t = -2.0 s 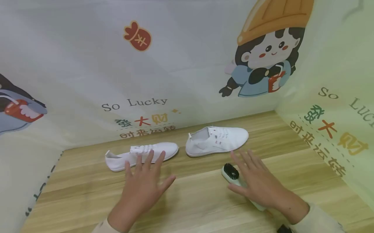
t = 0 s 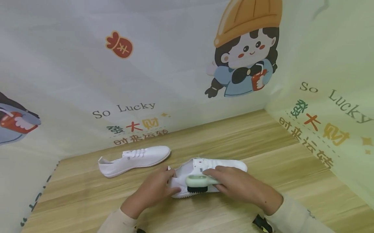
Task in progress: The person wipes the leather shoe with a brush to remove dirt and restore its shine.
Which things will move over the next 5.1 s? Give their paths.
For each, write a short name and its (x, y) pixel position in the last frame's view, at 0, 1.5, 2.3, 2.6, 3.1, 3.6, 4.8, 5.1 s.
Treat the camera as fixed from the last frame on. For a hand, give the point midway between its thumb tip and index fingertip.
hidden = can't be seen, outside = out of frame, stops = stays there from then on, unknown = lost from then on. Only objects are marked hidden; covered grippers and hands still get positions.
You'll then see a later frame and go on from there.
pale green shoe brush: (208, 182) (203, 181) (207, 176) (218, 172) (204, 180) (196, 185) (232, 167) (224, 171)
left hand: (175, 180) (176, 186) stops
right hand: (203, 174) (196, 175) (201, 172) (210, 169) (198, 175) (191, 179) (224, 165) (218, 169)

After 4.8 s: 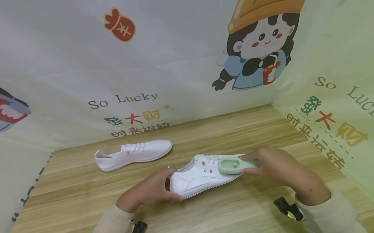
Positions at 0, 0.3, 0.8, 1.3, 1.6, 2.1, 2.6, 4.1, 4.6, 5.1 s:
pale green shoe brush: (240, 166) (231, 170) (216, 174) (194, 188) (192, 187) (208, 181) (222, 176) (207, 182) (193, 186) (201, 183)
right hand: (231, 163) (224, 167) (208, 170) (189, 181) (187, 182) (200, 176) (214, 173) (200, 178) (188, 182) (195, 179)

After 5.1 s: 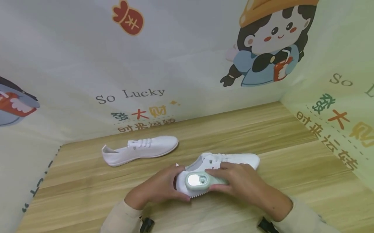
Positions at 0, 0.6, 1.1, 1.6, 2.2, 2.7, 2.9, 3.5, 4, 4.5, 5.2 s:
white lace-up shoe: (215, 167) (214, 170) (214, 173) (213, 174) (215, 172) (215, 170) (216, 169) (195, 168) stops
pale green shoe brush: (208, 181) (228, 175) (243, 167) (236, 173) (224, 178) (213, 182) (217, 179) (234, 168) (236, 164) (232, 155) (227, 158)
left hand: (185, 184) (184, 186) (184, 185) (185, 186) (186, 187) (185, 187) (185, 186) (165, 177) (164, 163) (167, 172) (166, 173)
right hand: (202, 176) (220, 171) (234, 166) (227, 170) (216, 173) (207, 175) (211, 174) (226, 164) (228, 159) (223, 149) (218, 153)

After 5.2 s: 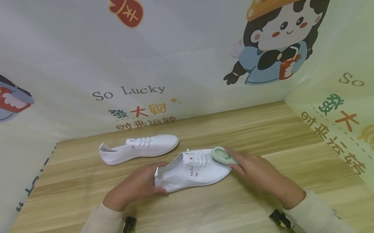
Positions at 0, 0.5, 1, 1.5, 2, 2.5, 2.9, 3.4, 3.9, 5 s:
white lace-up shoe: (194, 169) (194, 169) (195, 170) (195, 170) (195, 170) (195, 170) (195, 170) (196, 171) (199, 169) (203, 176)
pale green shoe brush: (228, 159) (238, 163) (238, 157) (232, 165) (239, 158) (234, 165) (235, 157) (235, 163) (237, 151) (235, 153)
right hand: (220, 153) (225, 155) (227, 151) (221, 157) (229, 151) (222, 158) (225, 151) (225, 156) (228, 144) (226, 149)

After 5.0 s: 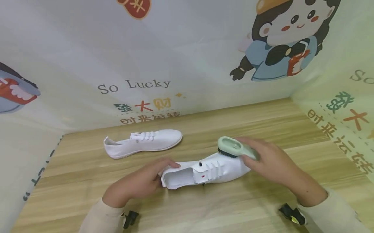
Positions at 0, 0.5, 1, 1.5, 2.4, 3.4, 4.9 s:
white lace-up shoe: (206, 172) (205, 180) (204, 186) (206, 188) (206, 181) (205, 184) (205, 186)
pale green shoe brush: (238, 149) (233, 163) (214, 175) (197, 184) (246, 171) (233, 173) (228, 177)
left hand: (167, 168) (174, 164) (173, 168) (174, 169) stops
right hand: (230, 145) (224, 155) (205, 169) (188, 177) (235, 166) (221, 168) (217, 172)

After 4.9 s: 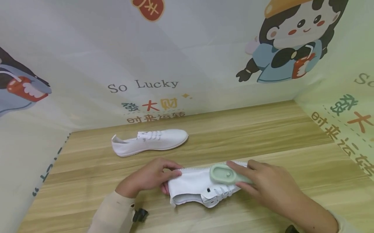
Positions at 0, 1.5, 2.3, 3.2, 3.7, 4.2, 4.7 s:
white lace-up shoe: (210, 185) (210, 181) (209, 183) (211, 186) (209, 181) (210, 166) (222, 150)
pale green shoe brush: (234, 176) (242, 169) (234, 168) (213, 180) (240, 168) (241, 181) (239, 191)
left hand: (179, 169) (179, 168) (179, 168) (179, 169) (178, 167) (178, 162) (190, 148)
right hand: (223, 171) (231, 163) (223, 162) (205, 174) (229, 162) (229, 172) (228, 183)

